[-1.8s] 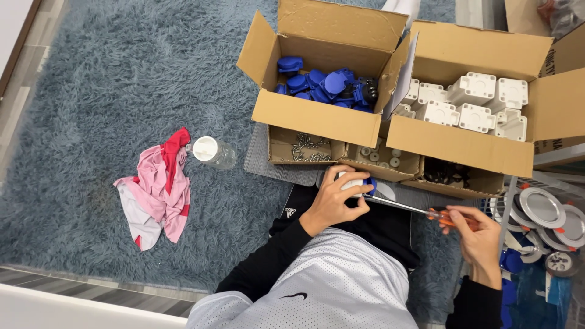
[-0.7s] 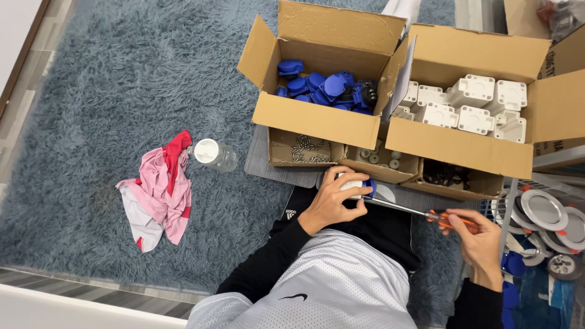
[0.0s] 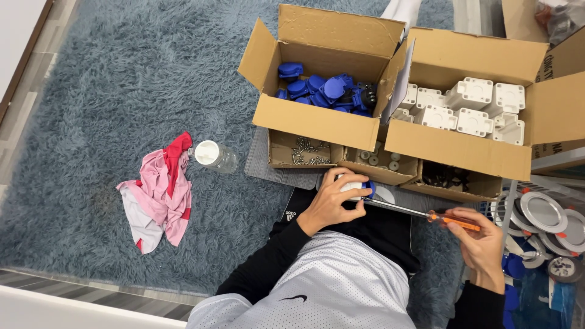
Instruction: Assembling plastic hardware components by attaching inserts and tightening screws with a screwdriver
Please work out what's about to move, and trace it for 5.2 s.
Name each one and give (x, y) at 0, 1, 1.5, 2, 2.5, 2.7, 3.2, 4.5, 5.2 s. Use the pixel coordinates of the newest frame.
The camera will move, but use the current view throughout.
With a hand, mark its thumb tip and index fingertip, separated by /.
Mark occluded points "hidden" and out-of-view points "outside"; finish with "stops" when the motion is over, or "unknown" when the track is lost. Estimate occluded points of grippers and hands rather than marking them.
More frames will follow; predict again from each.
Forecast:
left hand: (360, 198)/(371, 192) (367, 198)/(370, 192) (368, 199)/(370, 193) (335, 174)/(334, 169) (349, 195)/(343, 187) (364, 208)/(360, 183) (360, 204)/(361, 180) (360, 202)/(361, 191) (361, 200)/(365, 190)
right hand: (450, 226)/(453, 215) (458, 222)/(454, 218) (463, 222)/(459, 220) (469, 226)/(465, 220) (464, 230)/(465, 218) (462, 228)/(463, 215) (471, 223)/(466, 215) (455, 219)/(455, 217) (457, 214)/(450, 213)

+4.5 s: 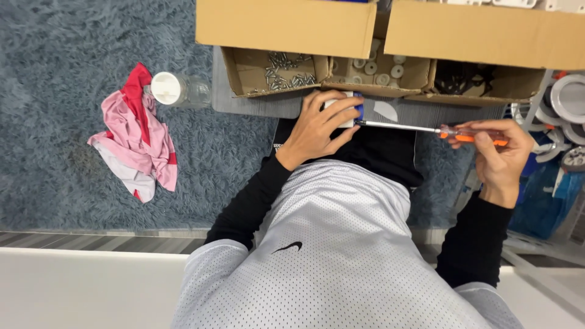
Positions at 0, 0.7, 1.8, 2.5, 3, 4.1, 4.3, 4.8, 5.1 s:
right hand: (475, 131)/(474, 127) (477, 124)/(468, 123) (456, 147)/(462, 137) (463, 140)/(470, 120) (464, 133)/(464, 121) (462, 130)/(461, 121) (456, 140)/(466, 124) (463, 134)/(464, 124) (467, 127)/(457, 122)

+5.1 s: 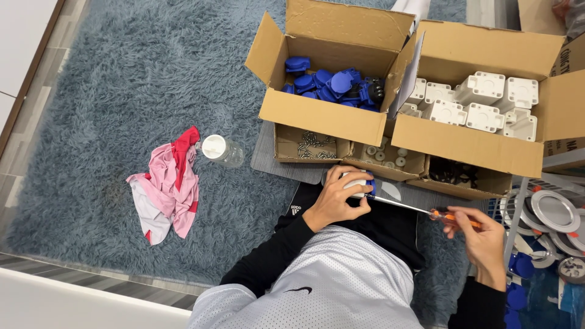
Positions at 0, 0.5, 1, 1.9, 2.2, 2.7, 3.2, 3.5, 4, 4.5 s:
orange-handled screwdriver: (427, 212) (427, 212) (430, 212) (424, 215) (383, 228) (361, 233) stops
blue socket insert with flip lid: (370, 186) (370, 186) (370, 186) (367, 185) (365, 184) (365, 184) (367, 184) (368, 187) (365, 195) (357, 190)
left hand: (363, 196)/(370, 191) (364, 197)/(371, 190) (365, 196)/(370, 191) (359, 201)/(363, 195) (333, 192)/(340, 190) (314, 155)/(317, 155) (357, 193)/(360, 187) (359, 194)/(374, 182) (354, 209)/(374, 190) (355, 207)/(367, 188)
right hand: (457, 214)/(449, 209) (453, 223)/(454, 215) (455, 218)/(453, 210) (450, 224)/(447, 217) (411, 232)/(406, 222) (379, 242)/(375, 232) (365, 239)/(364, 230) (360, 235)/(360, 227) stops

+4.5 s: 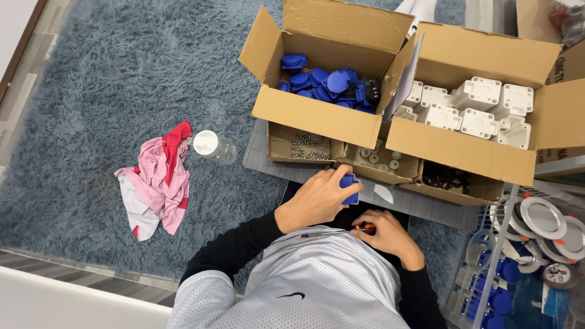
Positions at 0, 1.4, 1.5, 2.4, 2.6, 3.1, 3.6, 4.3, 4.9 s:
orange-handled screwdriver: (348, 230) hidden hidden (365, 219) (359, 224) (356, 230) (405, 197) (398, 178) (388, 185)
blue socket insert with flip lid: (349, 189) (366, 222) (367, 220) (336, 187) (332, 183) (320, 179) (320, 160) (326, 164) (322, 166)
left hand: (346, 206)/(359, 187) (371, 243)/(373, 218) (372, 241)/(372, 217) (338, 203)/(330, 177) (326, 195)/(330, 170) (307, 178)/(323, 168) (312, 154)/(327, 149) (327, 152)/(338, 158) (322, 155)/(334, 157)
right hand: (350, 234)/(351, 227) (387, 216)/(383, 213) (389, 215)/(383, 213) (456, 202)/(458, 197) (362, 229)/(359, 224) (348, 234)/(343, 231) (401, 200)/(394, 187) (402, 175)/(379, 173) (385, 185)/(375, 177)

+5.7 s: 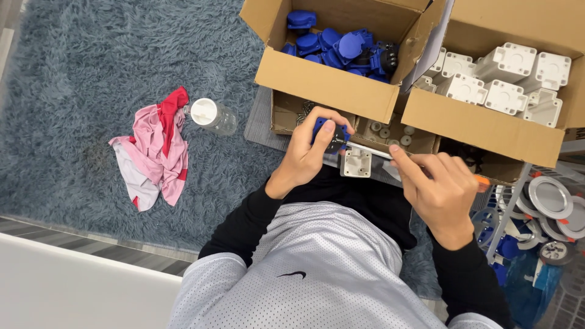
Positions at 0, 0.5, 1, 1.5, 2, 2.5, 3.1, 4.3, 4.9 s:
orange-handled screwdriver: (416, 164) (403, 175) (420, 174) (412, 174) (401, 171) (395, 152) (408, 157) hidden (369, 222)
blue socket insert with flip lid: (331, 135) (335, 144) (342, 142) (342, 139) (339, 138) (325, 123) (326, 123) (328, 136) (359, 164)
left hand: (331, 123)/(344, 126) (338, 132)/(351, 135) (344, 129)/(357, 134) (340, 127)/(355, 130) (339, 128)/(354, 129) (315, 108)/(335, 109) (318, 105)/(337, 111) (343, 156)/(337, 112) (356, 162)/(376, 143)
right hand: (400, 155)/(394, 149) (391, 175)/(385, 162) (405, 164)/(400, 156) (396, 169)/(392, 159) (388, 170)/(381, 165) (384, 152)/(381, 151) (387, 147)/(388, 143) (335, 212)/(340, 214) (357, 192)/(387, 163)

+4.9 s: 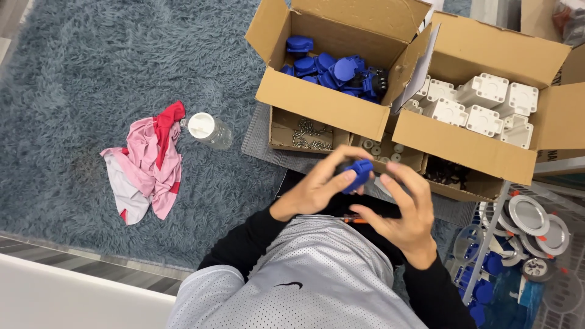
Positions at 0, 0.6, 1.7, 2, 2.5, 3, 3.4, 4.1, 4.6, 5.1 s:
blue socket insert with flip lid: (356, 175) (366, 196) (359, 209) (355, 204) (356, 206) (362, 211) (360, 214) (369, 216) (359, 202) (361, 186)
left hand: (353, 173)/(372, 156) (360, 177)/(378, 179) (357, 182)/(377, 198) (354, 184)/(375, 190) (358, 188)/(374, 194) (360, 192)/(372, 215) (358, 193)/(376, 197) (366, 204)/(383, 224) (348, 185)/(372, 178) (363, 206)/(371, 161)
right hand: (353, 203)/(382, 175) (354, 220)/(371, 182) (342, 235)/(366, 197) (339, 212)/(362, 192) (341, 213)/(365, 193) (411, 225)/(384, 199) (341, 230)/(372, 198) (420, 211)/(388, 193) (342, 220)/(372, 186) (371, 212)/(381, 171)

